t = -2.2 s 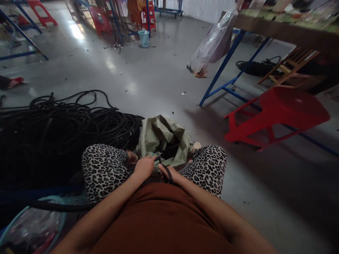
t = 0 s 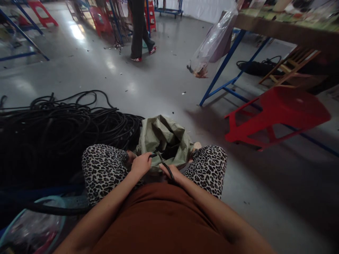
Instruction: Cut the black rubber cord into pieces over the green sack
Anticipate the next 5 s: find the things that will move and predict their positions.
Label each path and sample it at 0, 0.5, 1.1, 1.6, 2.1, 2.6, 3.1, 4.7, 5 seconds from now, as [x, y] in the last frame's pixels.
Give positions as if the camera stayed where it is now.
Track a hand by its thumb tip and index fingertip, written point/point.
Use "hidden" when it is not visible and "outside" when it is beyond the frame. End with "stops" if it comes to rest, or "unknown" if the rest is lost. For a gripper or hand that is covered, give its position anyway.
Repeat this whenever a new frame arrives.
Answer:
left hand: [151, 158]/[152, 154] [151, 158]/[152, 154] [153, 160]/[153, 157] [153, 161]/[154, 157] [154, 162]/[155, 158] [154, 163]/[155, 159] [155, 163]/[156, 160] [156, 159]/[156, 156] [155, 159]/[155, 155]

